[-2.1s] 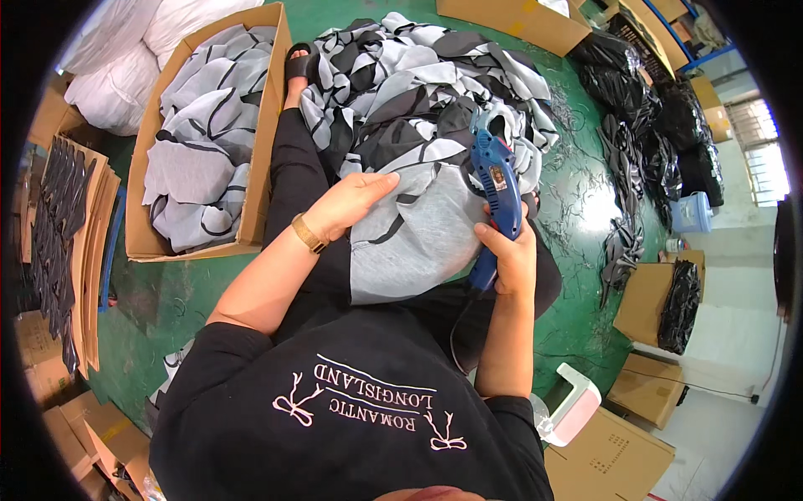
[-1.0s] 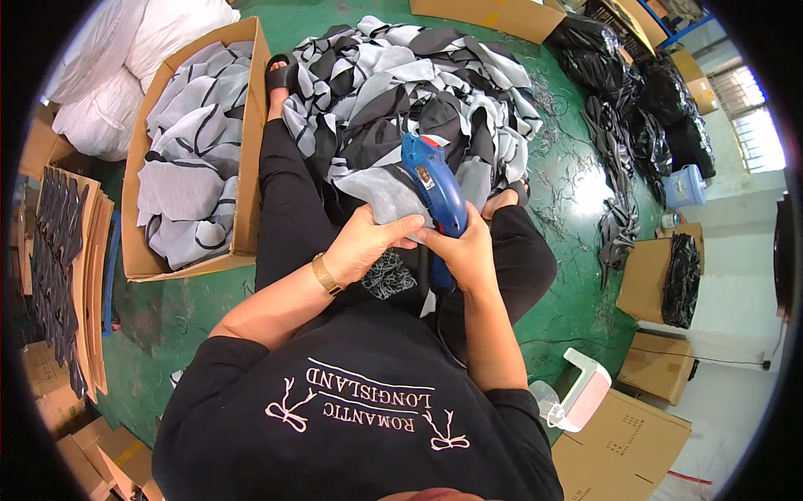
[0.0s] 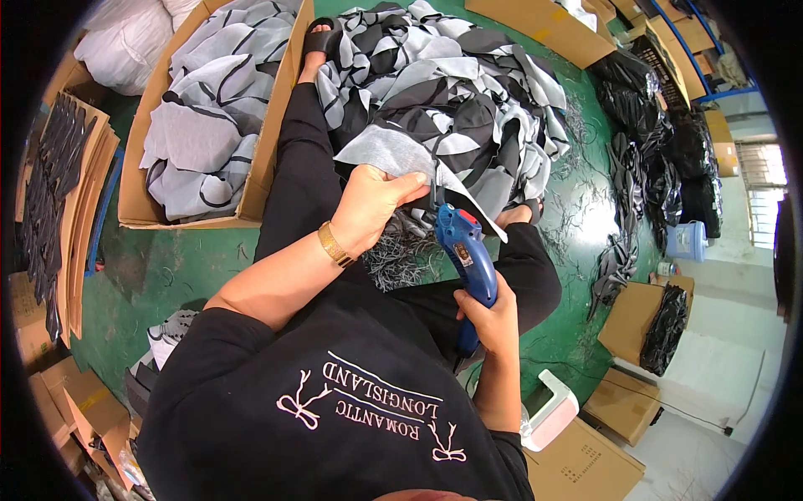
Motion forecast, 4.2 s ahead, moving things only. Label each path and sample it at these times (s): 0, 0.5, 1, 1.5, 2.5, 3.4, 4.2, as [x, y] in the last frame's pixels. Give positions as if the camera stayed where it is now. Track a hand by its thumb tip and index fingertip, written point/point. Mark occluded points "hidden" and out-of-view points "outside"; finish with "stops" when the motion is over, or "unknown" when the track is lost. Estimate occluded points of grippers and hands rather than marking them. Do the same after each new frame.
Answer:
blue electric scissors: [473, 263] [475, 264] [474, 263] [475, 258] [493, 248] [484, 203] [488, 264]
gray and black fabric piece: [401, 163] [405, 166] [405, 166] [400, 165] [418, 190] [433, 223] [427, 199]
left hand: [421, 174]/[423, 171] [424, 180]/[428, 177] [424, 183]/[427, 178] [424, 196]/[427, 189] [424, 186]/[420, 169] [445, 233]/[454, 216] [441, 163]/[449, 155]
right hand: [456, 294]/[466, 279] [458, 295]/[469, 280] [459, 295]/[468, 279] [461, 291]/[466, 273] [475, 281]/[480, 264] [455, 239]/[477, 223] [477, 301]/[475, 282]

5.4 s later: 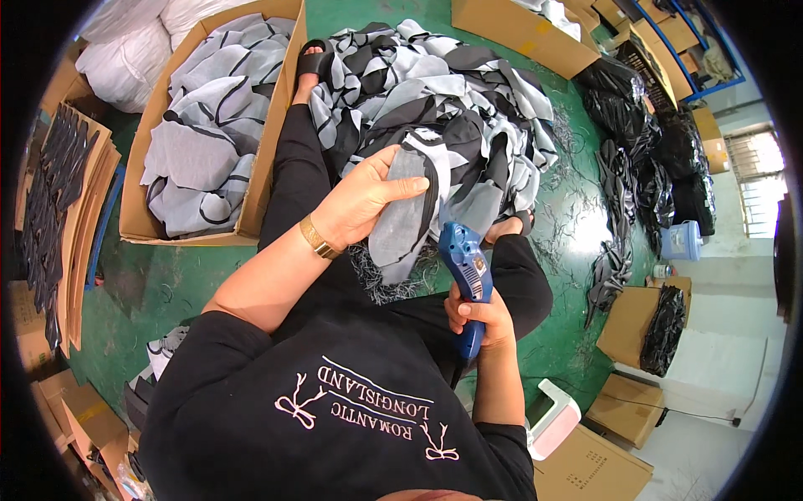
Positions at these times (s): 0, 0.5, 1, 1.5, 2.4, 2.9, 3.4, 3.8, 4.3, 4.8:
blue electric scissors: [470, 272] [466, 271] [502, 245] [473, 277] [475, 272] [473, 264] [455, 222] [477, 231] [475, 271] [482, 271]
gray and black fabric piece: [410, 207] [413, 218] [416, 214] [411, 210] [406, 219] [405, 243] [417, 262] [417, 216] [403, 186] [393, 189]
left hand: [426, 181]/[430, 160] [432, 203]/[443, 169] [426, 191]/[435, 178] [417, 188]/[420, 172] [410, 223]/[420, 206] [392, 252]/[409, 245] [418, 214]/[444, 225] [413, 182]/[429, 180] [421, 194]/[421, 178] [419, 213]/[424, 197]
right hand: [463, 311]/[458, 297] [459, 312]/[453, 297] [481, 279]/[482, 266] [458, 310]/[466, 295] [465, 312]/[467, 292] [463, 303]/[464, 283] [437, 265]/[451, 244] [453, 266]/[466, 249] [458, 308]/[466, 288] [472, 310]/[476, 288]

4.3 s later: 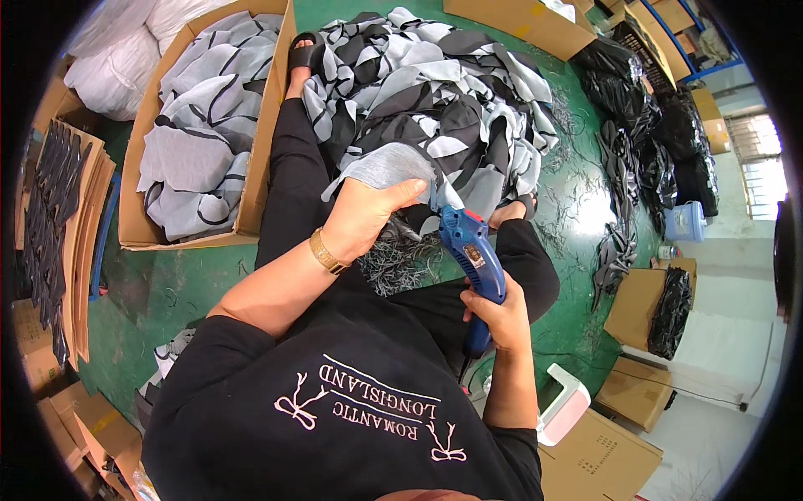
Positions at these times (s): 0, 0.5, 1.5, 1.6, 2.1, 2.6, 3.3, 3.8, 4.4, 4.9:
blue electric scissors: [479, 259] [486, 258] [461, 196] [478, 207] [479, 277] [500, 228] [499, 237] [480, 257] [494, 233] [536, 205]
gray and black fabric piece: [401, 175] [390, 179] [417, 218] [419, 207] [422, 184] [430, 188] [419, 212] [409, 221] [412, 213] [170, 127]
left hand: [420, 183]/[419, 166] [419, 202]/[423, 185] [438, 198]/[447, 184] [437, 194]/[443, 179] [432, 197]/[440, 179] [442, 221]/[450, 198] [413, 185]/[421, 176] [415, 202]/[422, 194] [409, 213]/[416, 203] [144, 178]/[144, 174]
right hand: [464, 297]/[470, 277] [477, 298]/[481, 276] [447, 240]/[458, 218] [463, 250]/[468, 231] [473, 316]/[468, 303] [482, 261]/[481, 247] [481, 273]/[483, 256] [473, 297]/[474, 275] [482, 271]/[480, 252] [523, 229]/[517, 218]

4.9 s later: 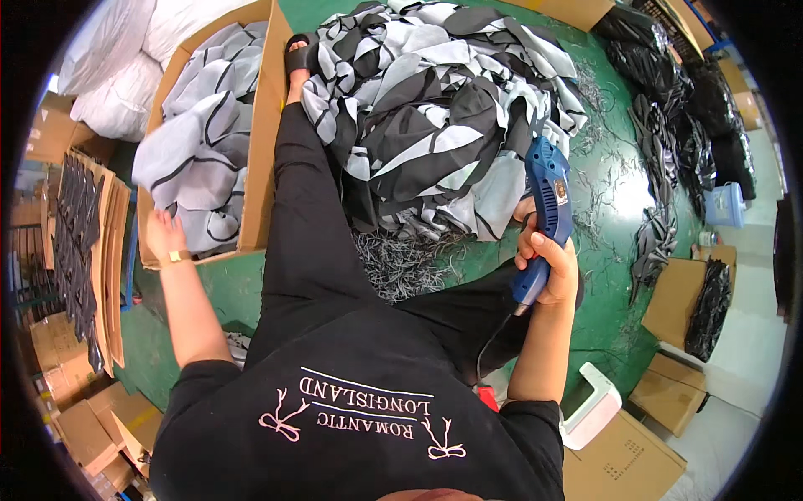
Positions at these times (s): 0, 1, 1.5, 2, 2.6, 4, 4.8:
blue electric scissors: [552, 207] [552, 205] [486, 193] [507, 220] [482, 273] [489, 271] [489, 187]
gray and black fabric piece: [182, 144] [195, 134] stops
gray and black fabric piece with green mark: hidden [479, 145] [430, 174] [397, 184] [392, 171] [382, 175] [420, 214]
left hand: [156, 202]/[157, 197] [455, 171]/[457, 174] [450, 203]/[462, 205] [405, 178]/[415, 169] [409, 185]/[416, 168] [410, 207]/[408, 217] [422, 255]/[445, 212]
right hand: [535, 237]/[531, 222] [536, 232]/[528, 220] [465, 233]/[482, 210] [486, 267]/[495, 242] [462, 312]/[473, 294] [472, 311]/[480, 290] [458, 239]/[485, 209]

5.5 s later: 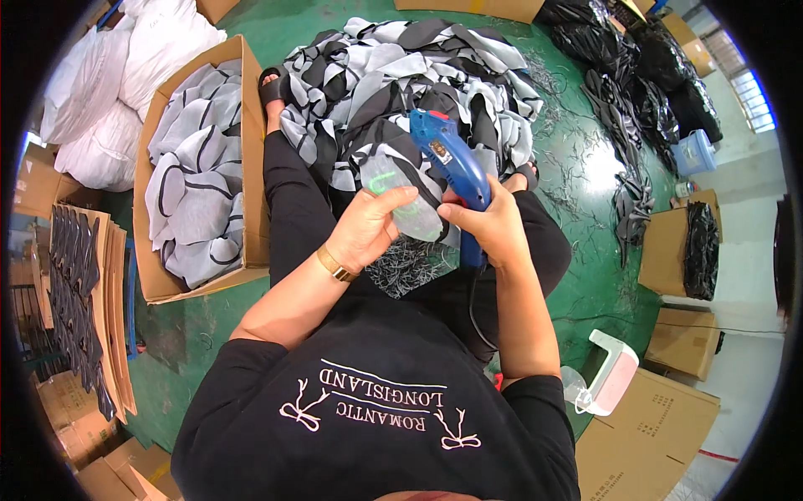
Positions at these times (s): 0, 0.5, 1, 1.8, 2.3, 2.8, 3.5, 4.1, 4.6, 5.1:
blue electric scissors: [458, 163] [442, 174] [466, 239] [467, 241] [485, 192] [476, 242] [475, 232] [474, 233] [444, 182] [471, 182]
gray and black fabric piece with green mark: [404, 198] [398, 202] [390, 191] [404, 205] [403, 203] [393, 197] [392, 205] [385, 216] [413, 232] [405, 196]
left hand: [410, 188]/[420, 175] [403, 178]/[410, 170] [389, 171]/[396, 158] [412, 196]/[422, 178] [406, 179]/[423, 173] [393, 168]/[396, 163] [398, 190]/[398, 175] [385, 219]/[389, 209] [410, 202]/[427, 202] [380, 165]/[398, 163]
right hand: [441, 209]/[454, 187] [437, 216]/[444, 195] [468, 278]/[466, 267] [469, 284]/[462, 271] [476, 234]/[476, 219] [470, 278]/[475, 261] [473, 273]/[475, 254] [477, 275]/[474, 251] [437, 228]/[448, 202] [459, 227]/[465, 205]

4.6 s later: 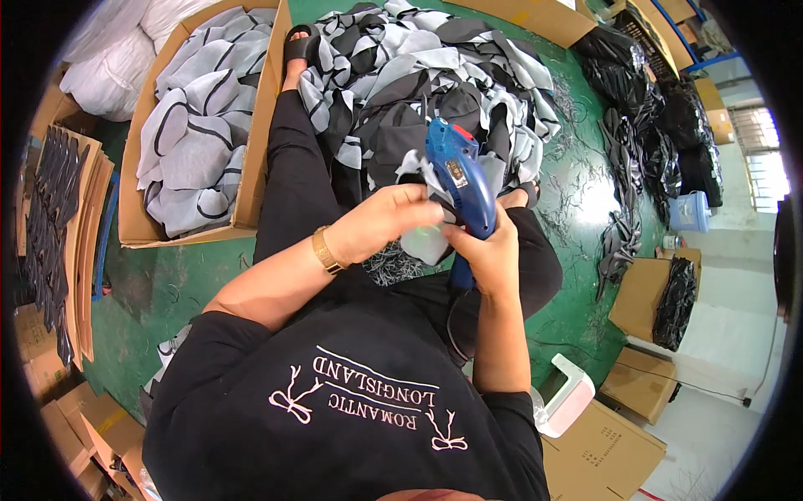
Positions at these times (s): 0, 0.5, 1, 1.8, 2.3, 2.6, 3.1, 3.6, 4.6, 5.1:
blue electric scissors: [465, 185] [491, 192] [507, 215] [487, 240] [503, 186] [477, 182] [485, 180] [501, 244] [486, 282] [482, 273]
gray and black fabric piece with green mark: [424, 228] [424, 189] [416, 173] [407, 159] [426, 183] [422, 187] [441, 196] [432, 186] stops
left hand: [431, 198]/[447, 201] [408, 153]/[427, 154] [417, 146]/[424, 141] [432, 169]/[435, 149] [440, 198]/[449, 179] [436, 178]/[440, 165] [454, 203]/[463, 184] [439, 174]/[441, 155] [445, 193]/[453, 166] [442, 196]/[452, 167]
right hand: [449, 229]/[463, 205] [470, 234]/[479, 213] [485, 254]/[491, 234] [472, 278]/[473, 262] [474, 224]/[491, 209] [458, 223]/[471, 209] [463, 220]/[479, 203] [494, 282]/[485, 272] [482, 323]/[475, 306] [472, 318]/[469, 300]

